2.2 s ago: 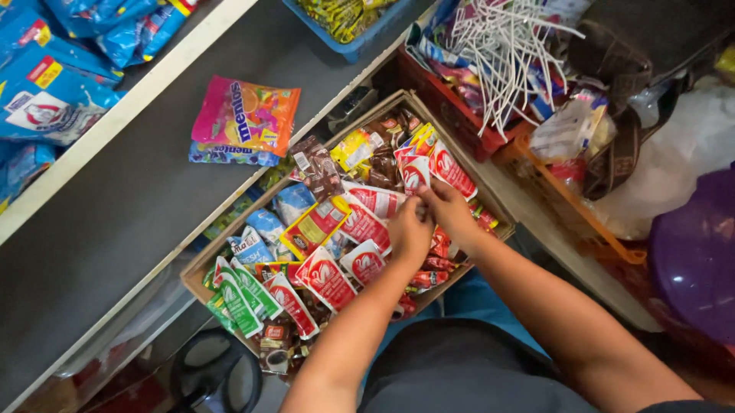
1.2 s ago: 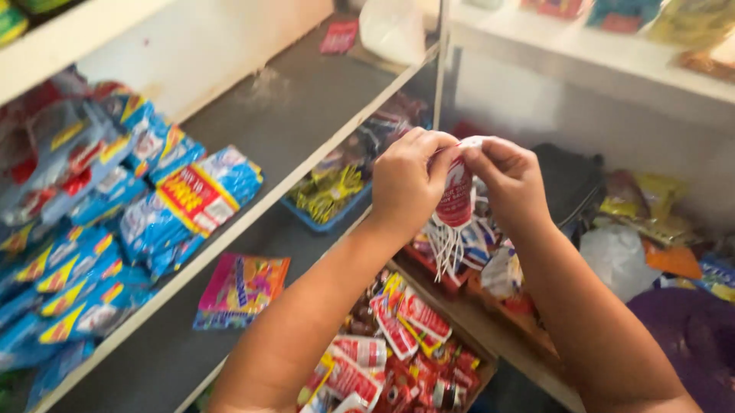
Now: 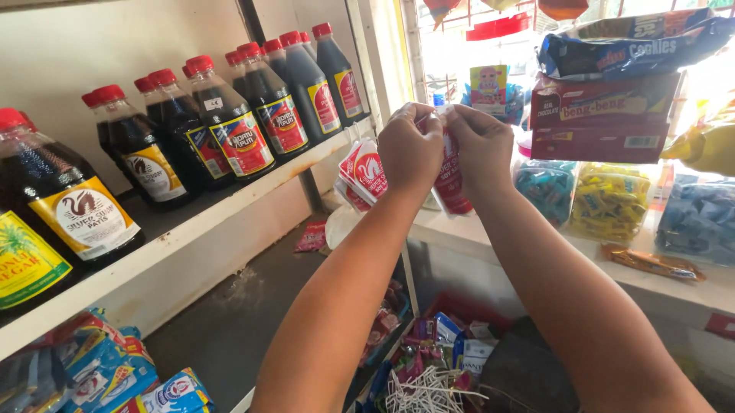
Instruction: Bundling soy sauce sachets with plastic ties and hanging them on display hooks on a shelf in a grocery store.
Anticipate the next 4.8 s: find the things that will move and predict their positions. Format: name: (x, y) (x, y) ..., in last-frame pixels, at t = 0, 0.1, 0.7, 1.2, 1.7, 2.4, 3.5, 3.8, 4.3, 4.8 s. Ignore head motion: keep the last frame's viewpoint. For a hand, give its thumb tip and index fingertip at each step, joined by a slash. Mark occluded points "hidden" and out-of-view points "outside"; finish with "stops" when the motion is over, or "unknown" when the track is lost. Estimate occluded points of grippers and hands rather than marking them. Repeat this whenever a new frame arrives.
red soy sauce sachet: (449, 166) (450, 165) (443, 166) (438, 176) (400, 186) (372, 170) hidden hidden hidden hidden
left hand: (436, 115)/(430, 116) (435, 114)/(432, 114) (431, 109)/(427, 112) (424, 122)/(419, 127) (380, 139)/(374, 134) (366, 179)/(365, 162) outside outside outside outside
right hand: (450, 114)/(448, 108) (451, 112)/(449, 106) (447, 114)/(442, 111) (438, 125)/(434, 123) (396, 167)/(397, 157) (380, 194)/(376, 167) outside outside outside outside

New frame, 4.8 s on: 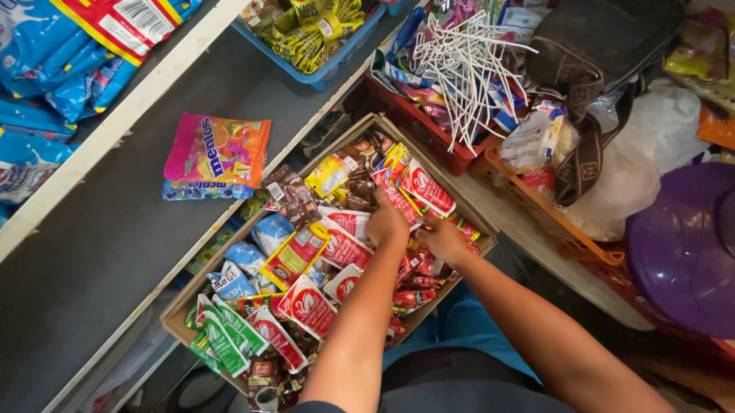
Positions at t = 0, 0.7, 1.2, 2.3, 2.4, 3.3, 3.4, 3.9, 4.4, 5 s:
red soy sauce sachet: (397, 201) (407, 221) (405, 187) hidden hidden outside outside outside outside outside
left hand: (393, 212)/(376, 185) (404, 230)/(374, 205) (384, 165)/(400, 160) unknown
right hand: (418, 233)/(419, 219) (418, 188)/(407, 192) (426, 136)/(410, 155) outside unknown

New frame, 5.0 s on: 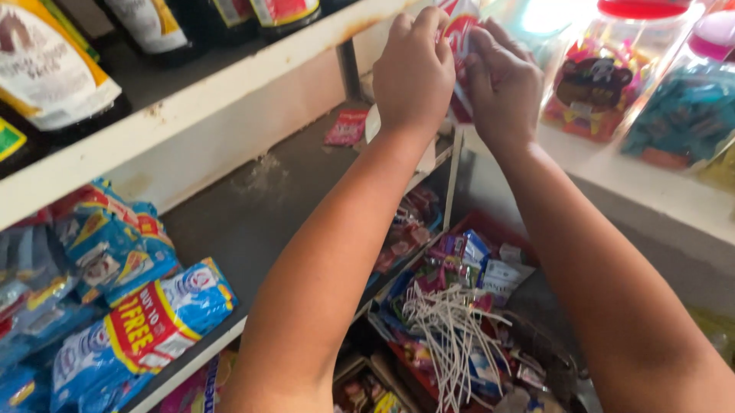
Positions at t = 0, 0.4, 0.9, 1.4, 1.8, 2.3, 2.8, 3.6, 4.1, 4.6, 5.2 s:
red soy sauce sachet: (462, 60) hidden hidden hidden hidden hidden hidden (450, 75) (450, 75) (450, 75) hidden
red soy sauce sachet: hidden outside outside outside outside outside outside (608, 138) (617, 68) (598, 74) (511, 82)
left hand: (446, 37)/(442, 19) (449, 208)/(450, 200) (404, 408)/(403, 405) (397, 402)/(393, 399) outside outside (352, 366)/(361, 365) (637, 33)/(619, 33) outside outside (510, 6)/(498, 10)
right hand: (473, 59)/(476, 31) (463, 189)/(456, 177) (425, 402)/(419, 390) outside outside/(428, 392) (403, 404)/outside (445, 365)/(421, 348) (661, 41)/(649, 34) outside outside (526, 14)/(520, 17)

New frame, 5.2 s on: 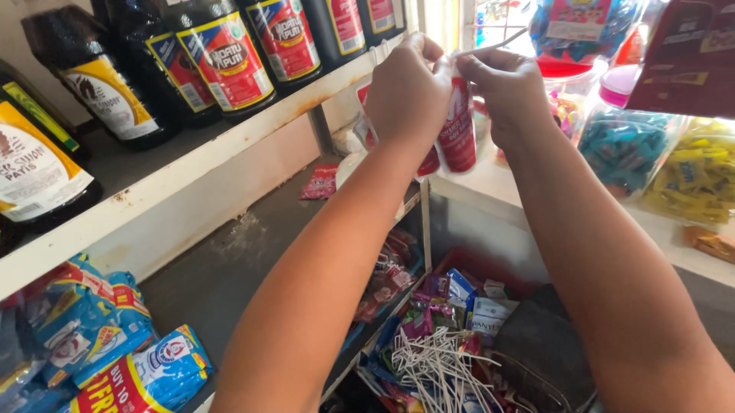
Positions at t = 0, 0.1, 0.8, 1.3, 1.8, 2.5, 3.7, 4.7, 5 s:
red soy sauce sachet: (456, 117) (452, 119) (435, 114) hidden hidden hidden hidden (433, 112) (433, 112)
red soy sauce sachet: outside outside outside outside outside outside outside (508, 282) (569, 160)
left hand: (447, 56)/(438, 60) (433, 63)/(423, 63) (399, 99)/(390, 90) (351, 329)/(347, 320) outside outside outside (519, 200)/(507, 204) (576, 69)/(557, 82)
right hand: (464, 60)/(461, 63) (454, 63)/(450, 65) (431, 74)/(445, 72) (409, 269)/(410, 268) outside outside outside (546, 195)/(533, 188) (593, 77)/(581, 80)

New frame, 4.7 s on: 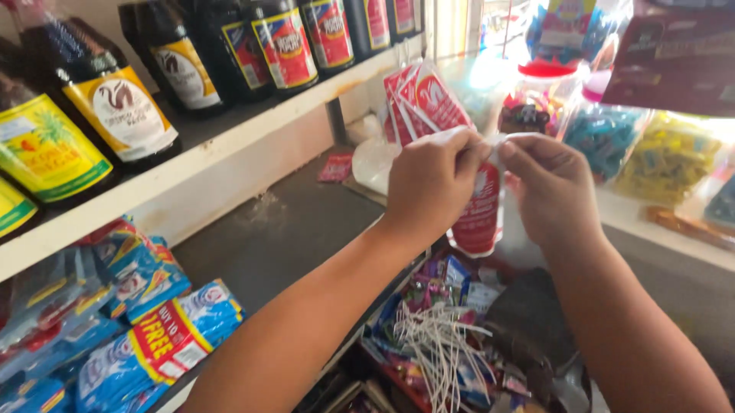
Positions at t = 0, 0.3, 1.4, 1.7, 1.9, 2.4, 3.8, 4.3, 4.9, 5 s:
red soy sauce sachet: (479, 201) (524, 125) (513, 109) (483, 107) (467, 111) (450, 113) hidden hidden hidden hidden
left hand: (485, 142)/(479, 149) (528, 65)/(518, 75) (511, 44)/(502, 57) (477, 57)/(464, 62) (441, 70)/(434, 72) (420, 90)/(412, 88) outside outside outside outside
right hand: (508, 151)/(500, 147) (541, 72)/(535, 74) (531, 45)/(525, 46) (487, 59)/(486, 62) (460, 67)/(459, 68) (445, 70)/(446, 74) outside outside outside outside

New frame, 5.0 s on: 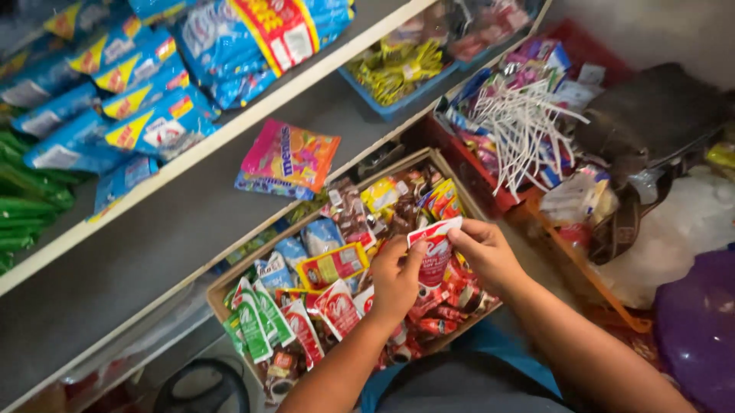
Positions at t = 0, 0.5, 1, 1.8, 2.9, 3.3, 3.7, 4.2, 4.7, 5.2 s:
red soy sauce sachet: (433, 251) (524, 173) outside outside outside outside outside outside hidden hidden
left hand: (421, 242)/(426, 240) (517, 144)/(514, 137) outside outside outside outside outside outside (463, 60)/(463, 53) (396, 174)/(396, 168)
right hand: (451, 235)/(438, 231) (527, 153)/(514, 155) outside outside outside outside outside outside outside (422, 175)/(417, 168)

